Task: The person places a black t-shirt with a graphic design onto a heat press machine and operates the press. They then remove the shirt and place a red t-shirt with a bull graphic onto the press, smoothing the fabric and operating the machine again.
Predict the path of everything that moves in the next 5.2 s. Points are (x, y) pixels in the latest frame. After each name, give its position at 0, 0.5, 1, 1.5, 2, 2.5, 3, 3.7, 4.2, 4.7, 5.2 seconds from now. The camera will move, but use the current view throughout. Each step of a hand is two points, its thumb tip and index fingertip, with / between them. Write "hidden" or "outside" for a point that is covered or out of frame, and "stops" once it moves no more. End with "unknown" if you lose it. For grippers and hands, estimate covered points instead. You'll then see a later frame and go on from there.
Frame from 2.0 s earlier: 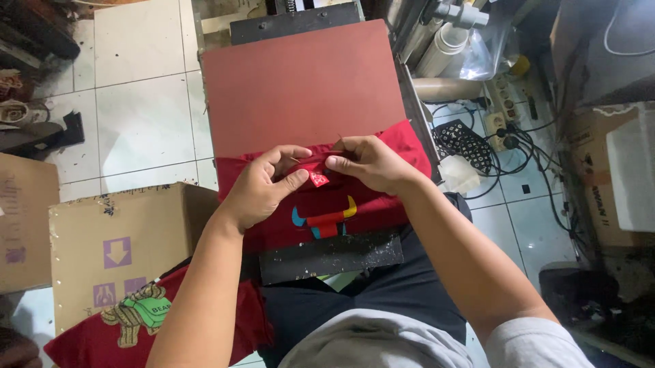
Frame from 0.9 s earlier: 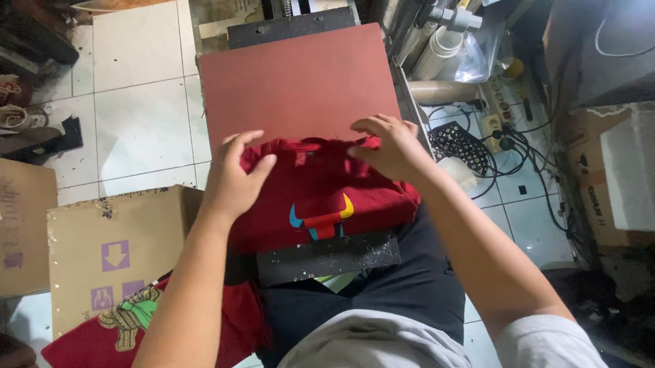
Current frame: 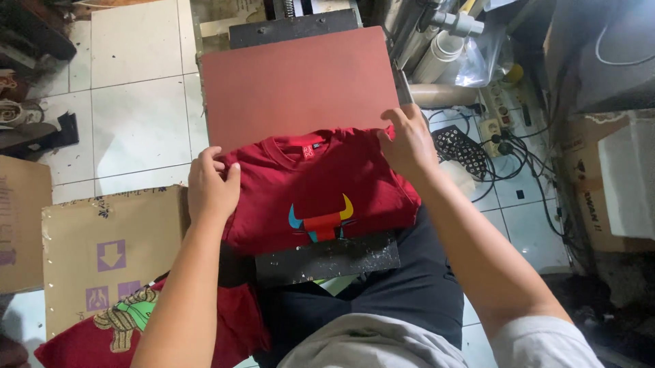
red t-shirt with bull graphic: (320, 194) (319, 194) (319, 201) (313, 193) (307, 129) (307, 128) (306, 128) (307, 125) (311, 158) (308, 146) (308, 144)
left hand: (237, 169)/(222, 158) (240, 187)/(219, 166) (229, 196)/(233, 184) (206, 147)/(210, 137) (248, 195)/(224, 185) (233, 190)/(229, 194) (221, 184)/(219, 187) (217, 180)/(219, 181) (240, 226)/(218, 204) (314, 190)/(304, 161) (279, 238)/(278, 200)
right hand: (384, 134)/(385, 119) (387, 156)/(393, 136) (396, 159)/(395, 150) (406, 124)/(404, 116) (386, 170)/(403, 150) (397, 177)/(405, 166) (402, 160)/(411, 155) (399, 161)/(402, 161) (399, 204)/(408, 198) (334, 184)/(335, 150) (361, 221)/(356, 189)

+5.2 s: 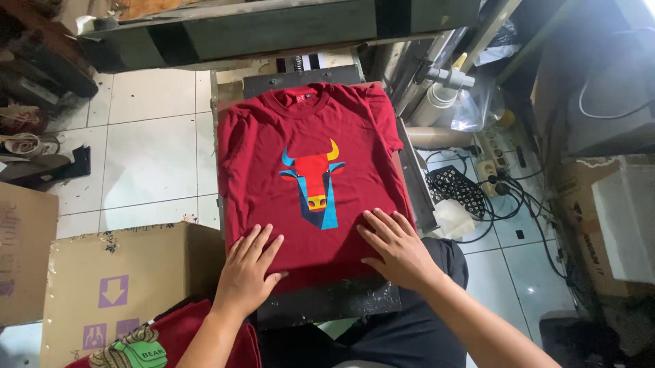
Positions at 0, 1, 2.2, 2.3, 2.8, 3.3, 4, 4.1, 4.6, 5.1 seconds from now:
red t-shirt with bull graphic: (313, 184) (305, 140) (301, 139) (300, 142) outside stops
heat press handle wrapped in navy cloth: hidden hidden outside outside outside outside outside outside (314, 72) (329, 170)
sliding heat press platen with reddish pad: (313, 176) (299, 119) outside stops
left hand: (281, 275)/(282, 237) (279, 214)/(272, 187) (295, 183)/(289, 155) (295, 180)/(289, 153) outside unknown
right hand: (362, 260)/(358, 228) (349, 205)/(348, 177) (320, 172)/(320, 146) (322, 166)/(322, 143) outside unknown

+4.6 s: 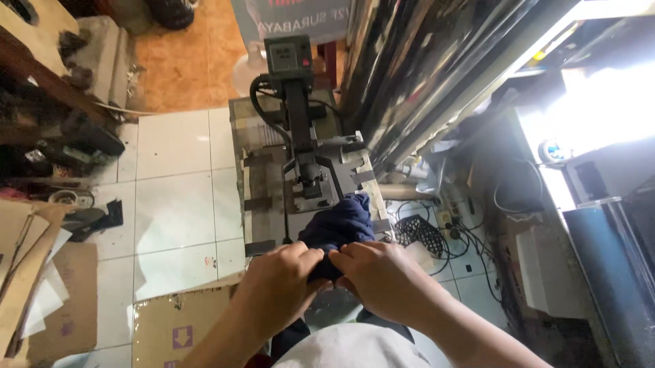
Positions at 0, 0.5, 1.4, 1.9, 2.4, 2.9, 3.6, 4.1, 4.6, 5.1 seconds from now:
heat press handle wrapped in navy cloth: (330, 250) (331, 267) (331, 267) (329, 267) (330, 270) (329, 245) (318, 130) (315, 102) (320, 115) (320, 115)
left hand: (330, 284)/(318, 260) (329, 302)/(320, 286) (325, 301)/(320, 284) (325, 301)/(319, 287) (328, 299)/(320, 285) (329, 281)/(318, 251) (320, 140)/(297, 94) (315, 110)/(291, 61) (304, 183)/(285, 149) (316, 276)/(318, 262)
right hand: (336, 280)/(335, 263) (338, 290)/(338, 289) (338, 302)/(334, 281) (337, 301)/(333, 280) (337, 303)/(333, 280) (343, 279)/(339, 252) (340, 144)/(339, 97) (333, 114)/(329, 63) (352, 173)/(358, 140) (314, 268)/(305, 258)

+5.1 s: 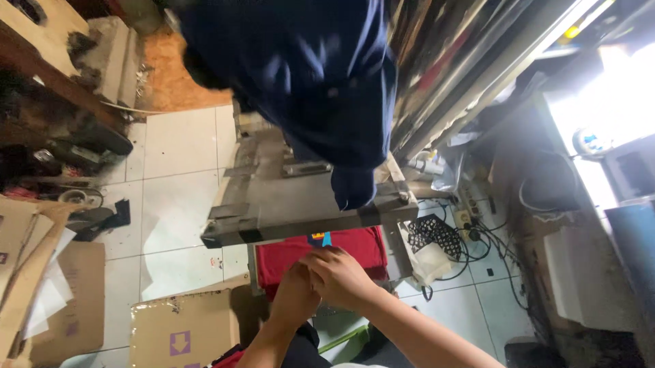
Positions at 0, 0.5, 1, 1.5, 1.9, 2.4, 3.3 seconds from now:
red t-shirt with bull graphic: (319, 251) (322, 242) (318, 235) (320, 254) (323, 272) stops
sliding heat press platen with reddish pad: (319, 251) (319, 251) (320, 247) (321, 255) (323, 266) (323, 260) (323, 260)
left hand: (316, 280)/(319, 264) (308, 264)/(302, 246) (278, 267)/(263, 267) (280, 291)/(269, 294) (279, 315)/(270, 314) (313, 291)/(303, 271) (317, 289)/(304, 269)
right hand: (311, 271)/(301, 260) (341, 255)/(344, 235) (365, 248)/(379, 245) (370, 268)/(385, 267) (374, 291)/(388, 288) (338, 289)/(339, 266) (345, 281)/(351, 259)

